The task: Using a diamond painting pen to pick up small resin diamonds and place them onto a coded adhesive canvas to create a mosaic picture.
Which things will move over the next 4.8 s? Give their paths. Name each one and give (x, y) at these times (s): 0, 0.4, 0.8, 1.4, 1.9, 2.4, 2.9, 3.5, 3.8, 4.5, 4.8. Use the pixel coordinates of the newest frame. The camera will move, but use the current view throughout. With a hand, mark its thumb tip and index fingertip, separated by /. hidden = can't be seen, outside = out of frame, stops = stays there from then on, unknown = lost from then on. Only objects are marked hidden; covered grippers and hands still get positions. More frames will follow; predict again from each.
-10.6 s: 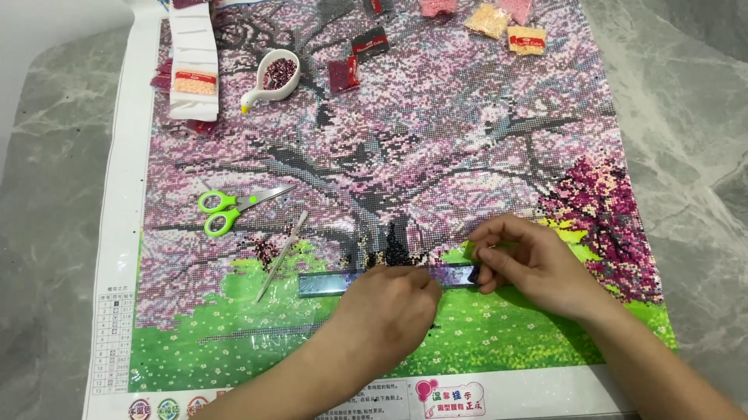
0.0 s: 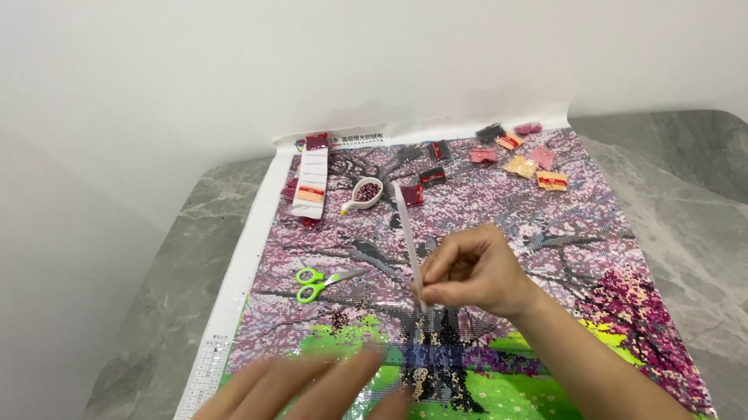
translucent white diamond painting pen: (410, 245) (394, 254) (363, 268) (371, 270) (361, 273) (363, 271) (365, 270) (364, 270) (360, 259) (368, 247) (353, 249)
right hand: (420, 296)/(426, 286) (451, 302)/(451, 292) (469, 285)/(457, 272) (475, 281)/(465, 272) (471, 282)/(464, 276) (469, 282)/(463, 274) (469, 281)/(463, 271) (470, 274)/(467, 264) (470, 272)/(470, 262) (469, 285)/(473, 268) (450, 286)/(449, 256)

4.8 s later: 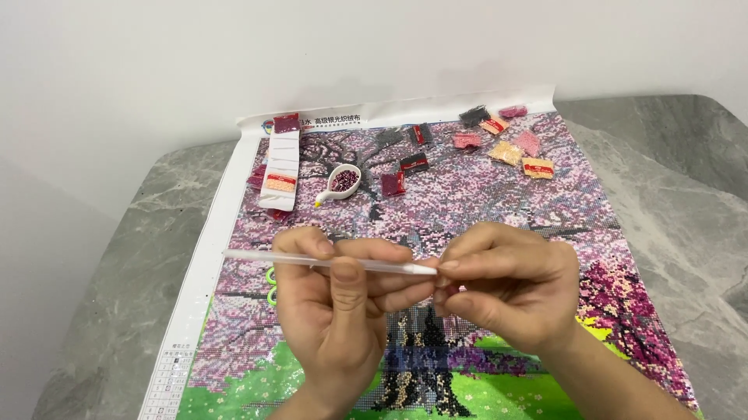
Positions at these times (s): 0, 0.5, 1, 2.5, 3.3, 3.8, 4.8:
translucent blue ruler: (451, 360) (451, 360) (451, 360) (434, 356) stops
translucent white diamond painting pen: (331, 262) (321, 267) (327, 258) (339, 320) (359, 330) (359, 328) (348, 319)
left hand: (345, 257)/(332, 257) (337, 261)/(318, 263) (340, 253)/(323, 253) (359, 324)/(353, 310) (371, 335)/(370, 322) (371, 334)/(370, 321) (368, 326)/(360, 317)
right hand: (448, 305)/(447, 271) (437, 304)/(435, 255) (442, 310)/(436, 257) (487, 339)/(478, 316) (476, 351)/(465, 328) stops

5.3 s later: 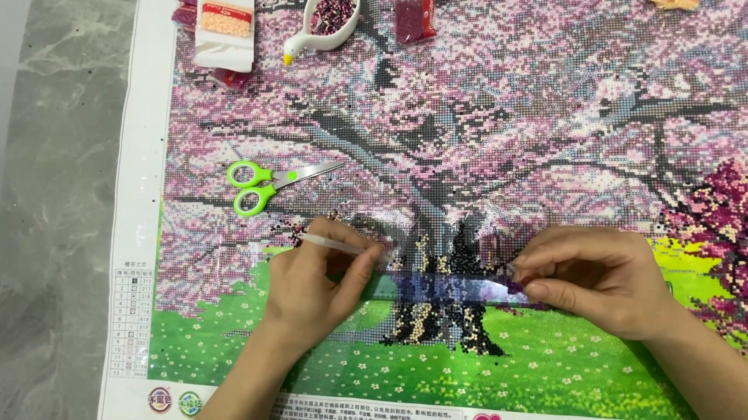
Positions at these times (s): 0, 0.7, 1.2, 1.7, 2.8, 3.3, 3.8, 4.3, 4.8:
translucent white diamond painting pen: (341, 246) (342, 247) (341, 246) (339, 245) (336, 245) (338, 244) (342, 248) (342, 248) (326, 242)
left hand: (379, 255)/(359, 243) (382, 257)/(363, 244) (381, 256)/(361, 243) (379, 253)/(359, 240) (379, 252)/(359, 243) (380, 252)/(360, 242) (381, 254)/(361, 244) (383, 255)/(363, 243) (365, 243)/(347, 236)

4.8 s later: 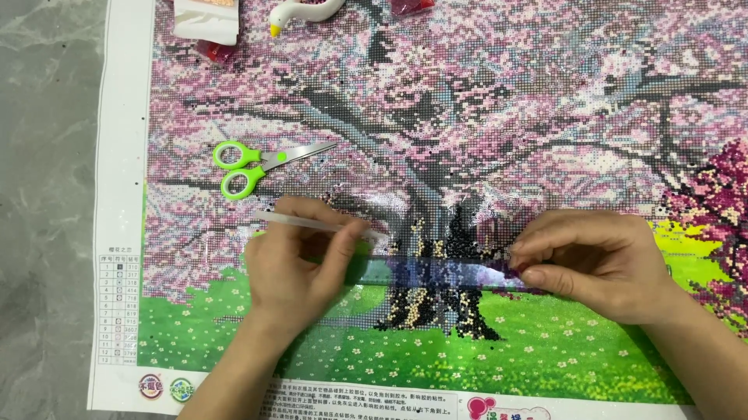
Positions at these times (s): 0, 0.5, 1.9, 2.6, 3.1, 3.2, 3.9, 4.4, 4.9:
translucent blue ruler: (465, 274) (465, 275) (468, 273) (528, 287) stops
translucent white diamond painting pen: (318, 225) (284, 207) (322, 255) (399, 327) (417, 418) outside outside (449, 405) (465, 367)
left hand: (359, 226)/(340, 220) (321, 208)/(298, 200) (348, 263)/(335, 250) (405, 326)/(390, 306) outside/(401, 386) outside/(416, 412) outside outside/(496, 409) (507, 375)/(498, 354)
right hand: (528, 281)/(516, 254) (527, 278)/(514, 256) (525, 278)/(515, 259) outside/(528, 383) outside outside outside outside (623, 346)/(616, 328)

